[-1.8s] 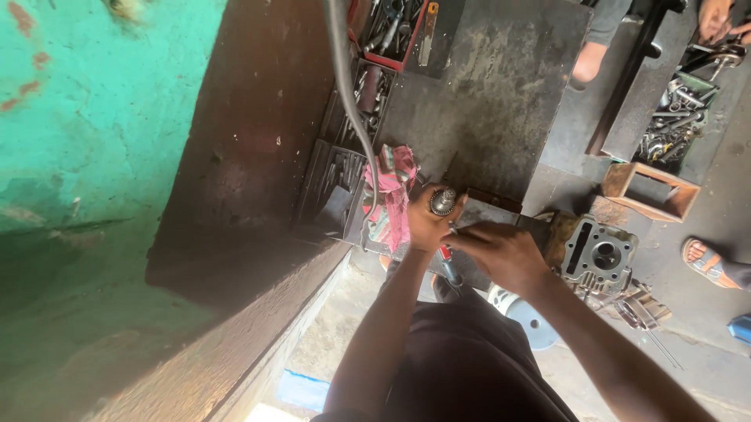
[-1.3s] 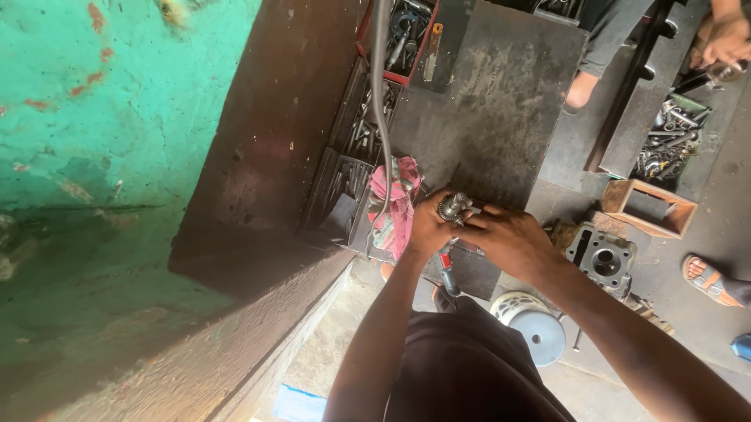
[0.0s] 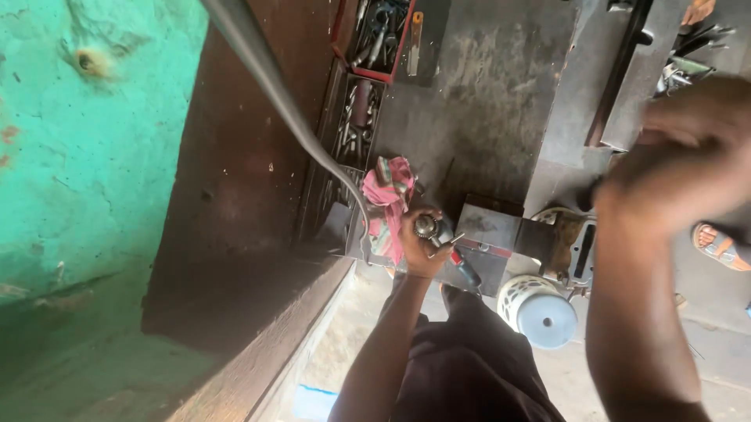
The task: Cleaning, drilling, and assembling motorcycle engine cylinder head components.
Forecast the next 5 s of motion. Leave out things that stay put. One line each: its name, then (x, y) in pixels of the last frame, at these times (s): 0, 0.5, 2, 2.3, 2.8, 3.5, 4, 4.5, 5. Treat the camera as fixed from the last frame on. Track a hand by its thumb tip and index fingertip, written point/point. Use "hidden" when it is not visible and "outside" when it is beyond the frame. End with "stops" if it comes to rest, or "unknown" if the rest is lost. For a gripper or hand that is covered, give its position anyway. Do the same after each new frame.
corded electric drill: (435, 231) (438, 234) (441, 234) (426, 245) (415, 253) (545, 372) (605, 389) (615, 381) (629, 387)
T-shaped metal chuck key: (447, 244) (450, 245) (445, 245) (458, 207) (440, 139) stops
left hand: (456, 245)/(425, 212) (465, 251)/(430, 210) (462, 256)/(438, 212) (429, 252)/(418, 228) (434, 268)/(414, 229) outside/(490, 363) outside/(565, 381) outside/(585, 381) outside/(613, 393)
right hand: (565, 154)/(542, 148) (457, 222)/(451, 228) (462, 243)/(461, 247) (476, 211)/(477, 226) (401, 270)/(411, 225) (634, 330)/(587, 320) (626, 324)/(588, 322) (616, 317)/(592, 327) (624, 324)/(592, 333)

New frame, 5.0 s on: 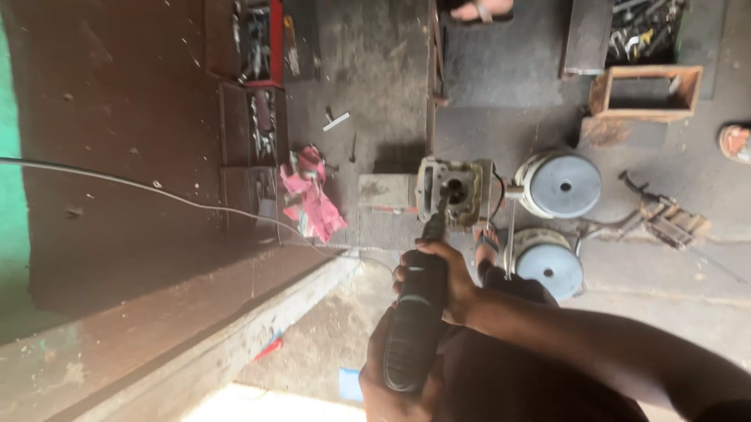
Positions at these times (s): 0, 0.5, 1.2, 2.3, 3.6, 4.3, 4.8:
corded electric drill: (418, 307) (426, 310) (429, 315) (381, 289) (374, 280) (430, 279) (461, 225)
left hand: (433, 361)/(392, 313) (446, 362)/(402, 311) (449, 371)/(399, 316) (372, 344)/(358, 288) (365, 329)/(350, 265) (422, 319)/(426, 281) (547, 278)/(538, 247)
right hand: (420, 253)/(403, 266) (427, 253)/(410, 268) (430, 252)/(413, 269) (406, 239)/(386, 250) (416, 223)/(381, 238) (468, 233)/(411, 257) (514, 218)/(463, 251)

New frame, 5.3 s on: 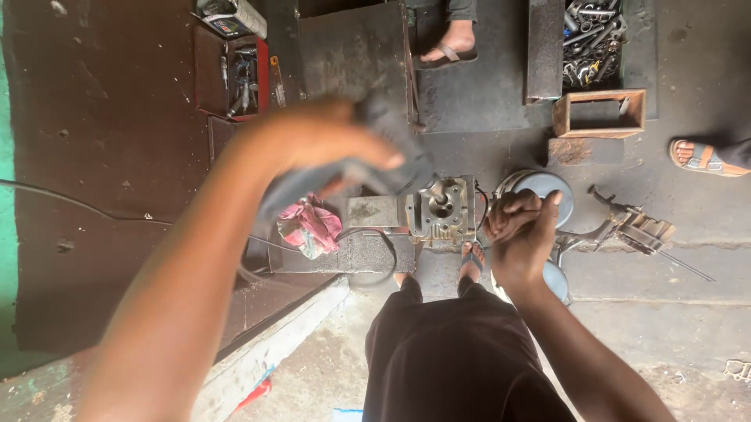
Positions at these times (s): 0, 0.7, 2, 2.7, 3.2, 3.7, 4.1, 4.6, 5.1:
corded electric drill: (381, 158) (421, 277) (335, 282) (345, 274) (320, 278) (335, 277) (333, 283) (335, 280) (328, 245)
left hand: (393, 169)/(370, 166) (418, 321)/(431, 269) (339, 326)/(327, 280) (349, 315)/(332, 266) (326, 320)/(313, 272) (340, 317)/(330, 269) (340, 320)/(332, 279) (340, 323)/(333, 283) (336, 277)/(328, 243)
right hand: (560, 197)/(513, 217) (519, 219)/(480, 235) (342, 307)/(346, 253) (353, 288)/(358, 239) (332, 300)/(337, 246) (338, 306)/(349, 256) (333, 312)/(351, 262) (334, 312)/(350, 260) (331, 256)/(346, 223)

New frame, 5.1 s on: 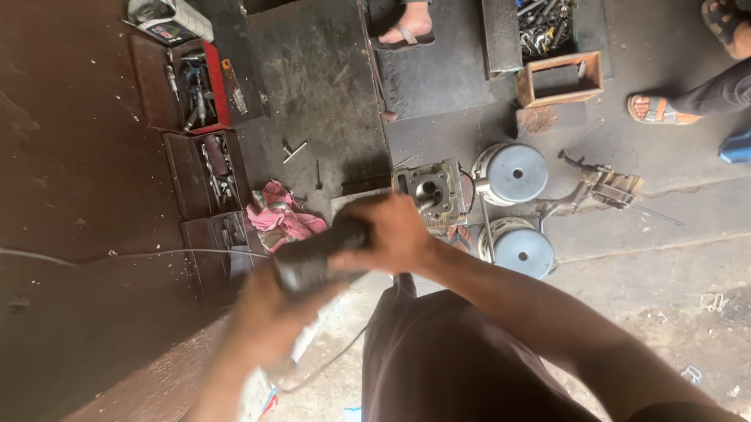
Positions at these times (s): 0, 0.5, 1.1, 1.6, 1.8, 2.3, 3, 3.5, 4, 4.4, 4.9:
corded electric drill: (329, 252) (419, 150) (360, 163) (431, 111) (467, 145) (365, 169) (411, 88) (479, 181) (421, 330) (401, 345) (401, 343)
left hand: (344, 285)/(328, 249) (455, 150)/(433, 138) (374, 192)/(353, 178) (467, 130)/(460, 115) (488, 165)/(474, 129) (379, 199)/(363, 164) (453, 90)/(421, 93) (503, 163)/(492, 145) (447, 371)/(396, 309) (425, 387)/(380, 320) (426, 378)/(380, 316)
right hand: (335, 263)/(343, 225) (465, 134)/(444, 131) (403, 151)/(397, 157) (483, 105)/(436, 100) (509, 140)/(471, 120) (397, 163)/(392, 152) (460, 73)/(413, 78) (486, 165)/(495, 128) (429, 303)/(405, 289) (400, 333)/(388, 312) (406, 323)/(394, 304)

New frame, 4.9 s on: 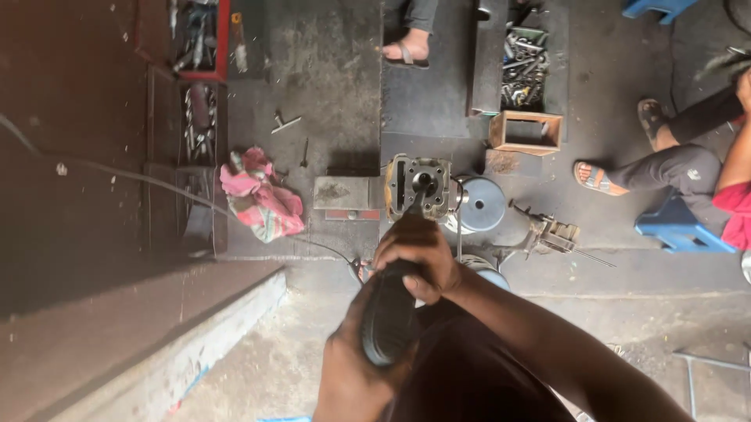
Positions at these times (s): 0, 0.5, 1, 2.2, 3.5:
corded electric drill: (392, 302) (460, 305) (495, 292) (495, 364) (466, 370)
left hand: (412, 340)/(373, 275) (481, 336)/(427, 290) (528, 315)/(459, 285) (535, 390)/(464, 350) (504, 384)/(447, 359)
right hand: (406, 279)/(387, 267) (466, 282)/(437, 275) (498, 277)/(463, 272) (501, 358)/(469, 335) (456, 382)/(443, 347)

